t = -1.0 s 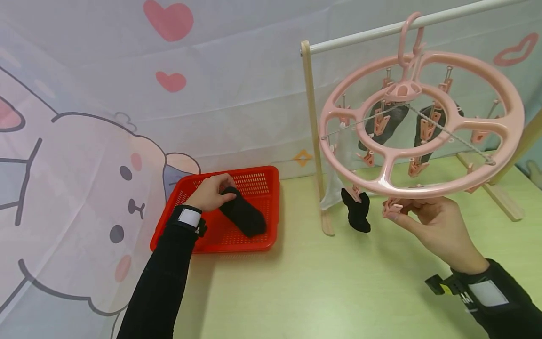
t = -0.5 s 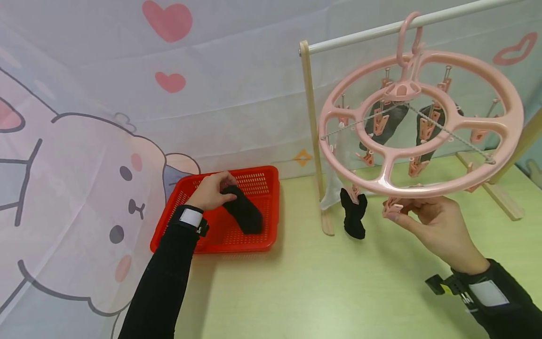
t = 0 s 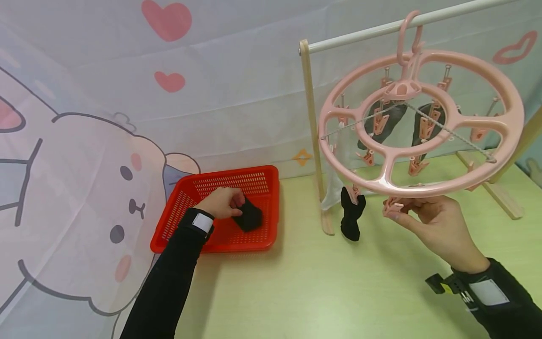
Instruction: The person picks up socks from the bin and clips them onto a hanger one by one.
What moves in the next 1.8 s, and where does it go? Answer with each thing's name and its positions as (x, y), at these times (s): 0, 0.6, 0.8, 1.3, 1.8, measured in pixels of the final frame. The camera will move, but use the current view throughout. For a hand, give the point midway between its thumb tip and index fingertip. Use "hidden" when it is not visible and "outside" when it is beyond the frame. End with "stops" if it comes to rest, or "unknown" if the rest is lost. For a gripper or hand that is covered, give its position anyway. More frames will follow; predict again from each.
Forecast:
left hand: (252, 205) (268, 215) (268, 215) (259, 206) unknown

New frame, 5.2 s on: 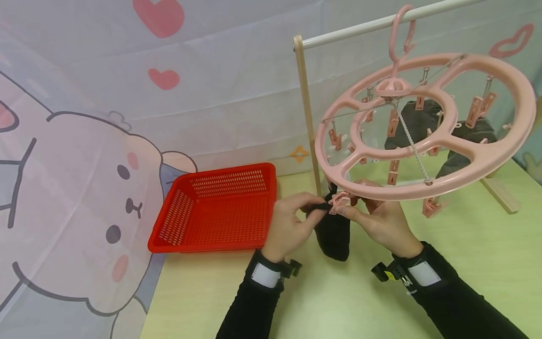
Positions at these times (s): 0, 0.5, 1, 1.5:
black sock: (334, 234) (333, 231) (348, 235) hidden

